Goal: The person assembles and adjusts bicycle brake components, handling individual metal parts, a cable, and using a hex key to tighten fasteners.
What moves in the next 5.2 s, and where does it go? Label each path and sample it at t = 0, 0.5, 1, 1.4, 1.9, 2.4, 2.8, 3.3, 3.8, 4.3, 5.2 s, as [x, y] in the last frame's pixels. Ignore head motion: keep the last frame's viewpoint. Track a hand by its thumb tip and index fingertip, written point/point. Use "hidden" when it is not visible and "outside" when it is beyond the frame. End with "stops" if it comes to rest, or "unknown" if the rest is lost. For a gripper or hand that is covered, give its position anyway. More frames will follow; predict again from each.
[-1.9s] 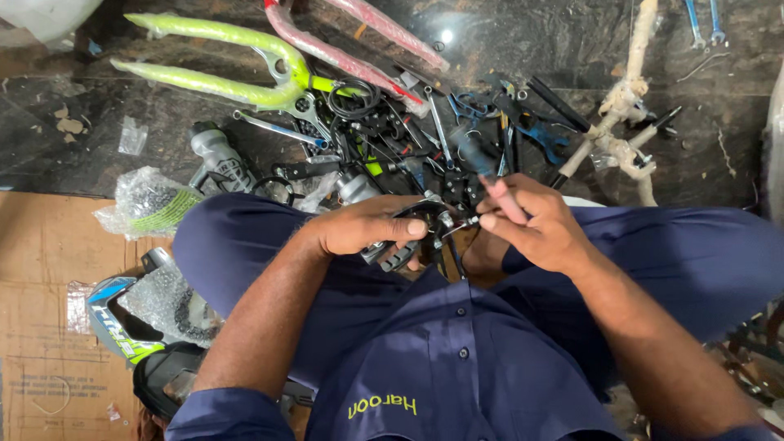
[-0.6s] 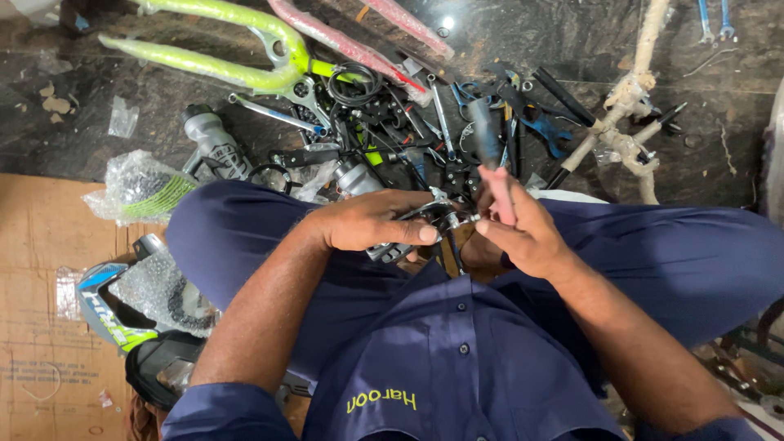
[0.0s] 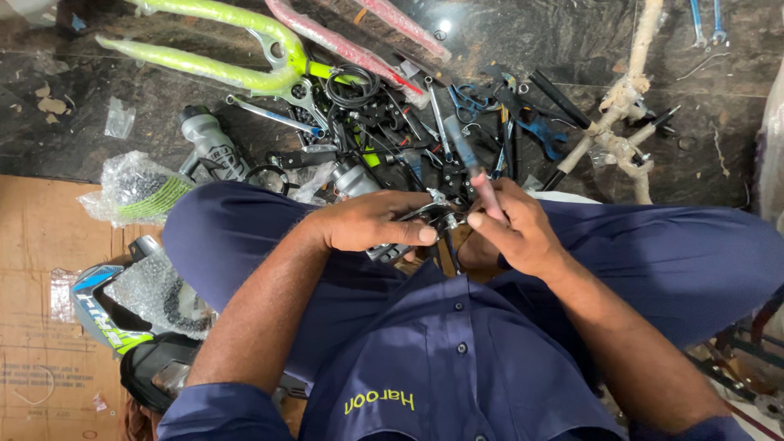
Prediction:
black brake caliper: [426, 225] [428, 226] [423, 210] [412, 195] [446, 216] [398, 196] [405, 196] [423, 190] [440, 184] [390, 130] [384, 114]
pink-handled flat tool: [477, 174] [489, 169] [495, 180] [482, 211] [484, 201] [496, 231] [485, 222] [484, 214] [474, 180] [472, 156] [432, 184]
silver ring spanner with blue band: [439, 119] [439, 119] [439, 119] [439, 119] [439, 119] [439, 119] [439, 119] [439, 119] [439, 119] [439, 119] [419, 102]
left hand: [435, 237]/[449, 225] [437, 236]/[449, 226] [426, 213]/[441, 200] [399, 174]/[422, 187] [458, 268]/[453, 176] [420, 135]/[417, 166] [449, 171]/[416, 141] [469, 223]/[437, 171] [453, 210]/[460, 168] [380, 113]/[367, 87] [354, 80]/[373, 89]
right hand: [475, 219]/[478, 209] [477, 222]/[479, 195] [483, 230]/[487, 187] [491, 242]/[490, 208] [482, 236]/[502, 195] [494, 259]/[495, 222] [486, 257]/[486, 226] [483, 251]/[484, 205] [479, 225]/[478, 179] [457, 170]/[473, 169] [428, 160]/[438, 151]

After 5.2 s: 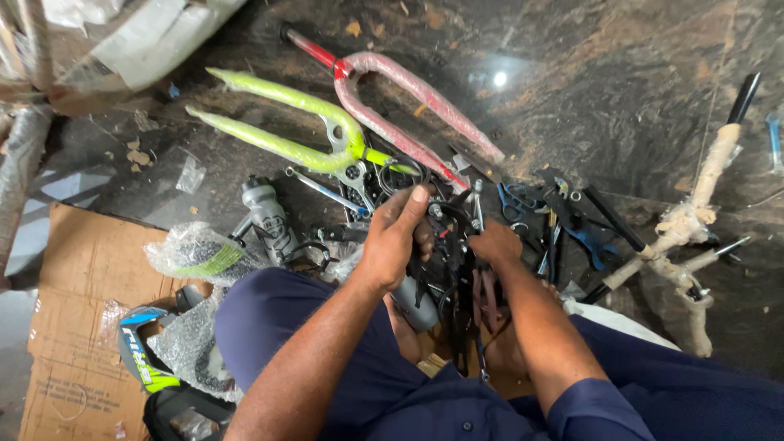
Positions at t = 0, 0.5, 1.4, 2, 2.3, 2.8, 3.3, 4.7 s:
black brake caliper: [443, 223] [447, 230] [463, 249] [463, 256] [468, 266] [461, 243] [465, 247] [481, 259]
silver ring spanner with blue band: [479, 214] [522, 219] [501, 337] [501, 409] outside [455, 404] outside outside
left hand: [421, 192]/[436, 194] [440, 196]/[445, 205] [451, 211]/[455, 228] [473, 233]/[478, 226] [480, 243]/[473, 227] [455, 217]/[468, 218] [459, 221]/[468, 216] [432, 222]/[471, 223]
right hand: [474, 239]/[486, 231] [517, 225]/[522, 211] [483, 255]/[481, 252] [535, 269]/[545, 254] [545, 274]/[558, 257] [504, 284]/[493, 292] [532, 295]/[533, 288] [546, 267]/[514, 272]

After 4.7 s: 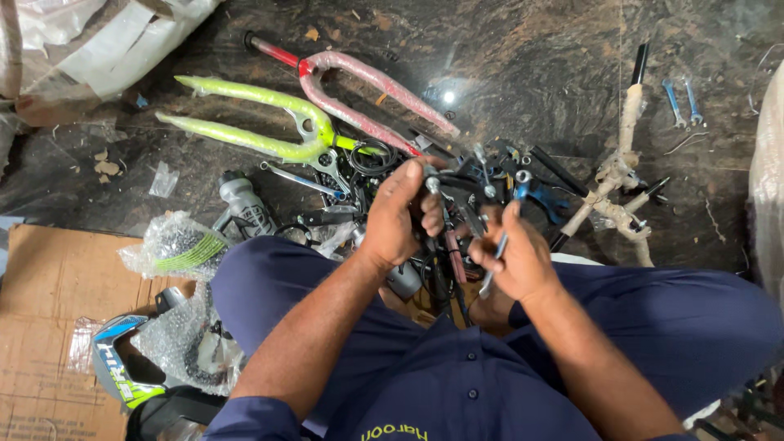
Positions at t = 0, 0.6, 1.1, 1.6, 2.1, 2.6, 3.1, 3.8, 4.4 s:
black brake caliper: [456, 196] [464, 227] [456, 227] [464, 273] [471, 265] [479, 239] [449, 229] [448, 235] [451, 247]
silver ring spanner with blue band: [505, 239] [513, 215] [489, 252] [545, 263] [497, 282] [509, 257] [530, 230] [530, 229] [507, 246]
left hand: [411, 167]/[443, 168] [485, 258]/[480, 194] [465, 258]/[457, 189] [446, 299]/[475, 258] [461, 297]/[475, 241] [486, 280]/[471, 196] [439, 206]/[456, 204] [457, 223]/[461, 217] [454, 217]/[466, 217]
right hand: [510, 203]/[484, 217] [472, 234]/[476, 212] [484, 242]/[479, 254] [497, 283]/[517, 276] [482, 273]/[473, 261] [478, 243]/[498, 231] [494, 238]/[503, 217] [477, 235]/[481, 232] [465, 239]/[471, 222]

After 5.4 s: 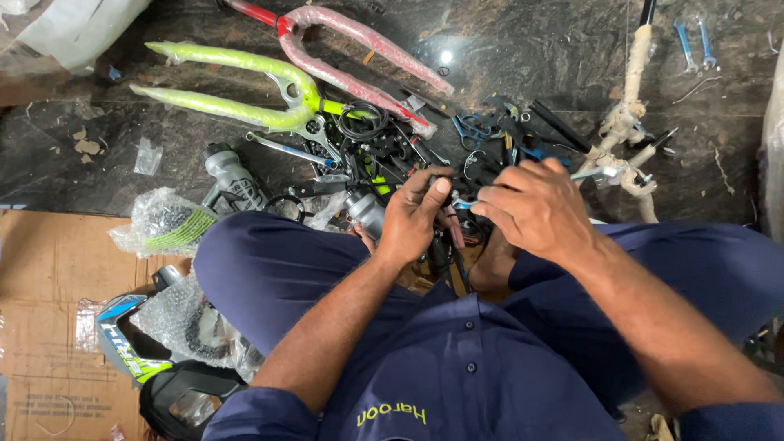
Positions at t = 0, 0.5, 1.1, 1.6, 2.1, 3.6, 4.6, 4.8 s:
black brake caliper: [446, 202] [448, 205] [447, 204] [450, 204] [446, 205] [438, 204] [458, 251] [459, 240]
silver ring spanner with blue band: [537, 189] [487, 229] [489, 226] [492, 230] [487, 230] [491, 242] [542, 229] [520, 239]
left hand: [444, 183]/[454, 175] [450, 191]/[453, 185] [448, 190]/[451, 183] [453, 190]/[454, 185] [447, 189]/[449, 185] [445, 183]/[445, 170] [458, 269]/[467, 238] [474, 259]/[472, 215]
right hand: [475, 208]/[481, 196] [460, 214]/[453, 225] [458, 206]/[462, 213] [463, 207]/[466, 220] [459, 207]/[463, 207] [448, 233]/[456, 212] [474, 258]/[501, 246] [468, 242]/[481, 228]

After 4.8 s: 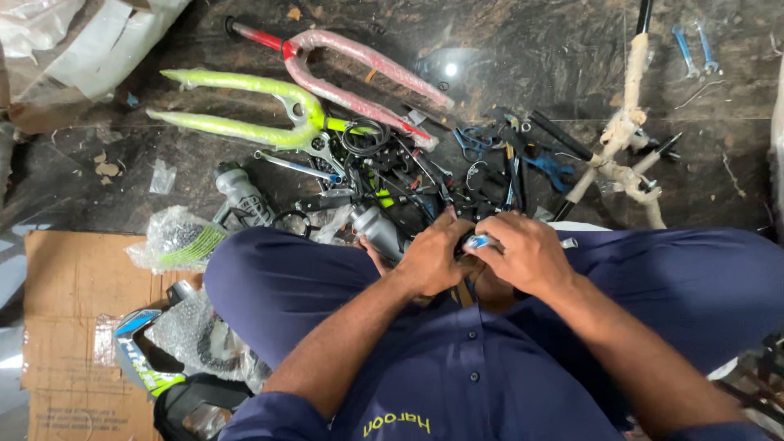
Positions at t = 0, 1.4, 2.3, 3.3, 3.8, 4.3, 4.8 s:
black brake caliper: [462, 245] [459, 230] [452, 212] stops
silver ring spanner with blue band: [522, 243] [524, 238] [525, 227] [533, 166] [535, 173] [537, 185] [529, 196]
left hand: [478, 264]/[474, 220] [458, 207]/[472, 211] [441, 191]/[454, 189] [458, 205]/[456, 194] stops
right hand: [470, 247]/[482, 233] [468, 225]/[478, 203] [484, 239]/[495, 223] [470, 220]/[479, 224] [469, 225]/[483, 225] stops

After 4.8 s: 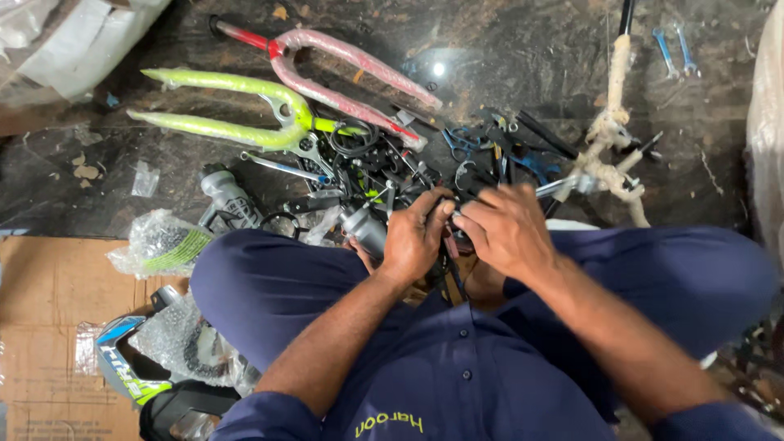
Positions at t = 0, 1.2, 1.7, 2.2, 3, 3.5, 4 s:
black brake caliper: [451, 213] [338, 194] [176, 330] [219, 326] stops
silver ring spanner with blue band: [524, 196] [504, 195] [495, 223] [539, 189] [496, 200] [487, 232] [539, 180]
left hand: [451, 205]/[451, 196] [362, 167]/[365, 153] [258, 308]/[237, 293] [306, 327]/[305, 315] [181, 275]/[176, 277] [408, 205]/[453, 188] [448, 242]/[461, 197]
right hand: [459, 223]/[473, 223] [446, 226]/[458, 219] [461, 217]/[464, 211] [521, 178]/[523, 186] [482, 167]/[481, 181] [482, 163]/[465, 184] [524, 170]/[514, 168]

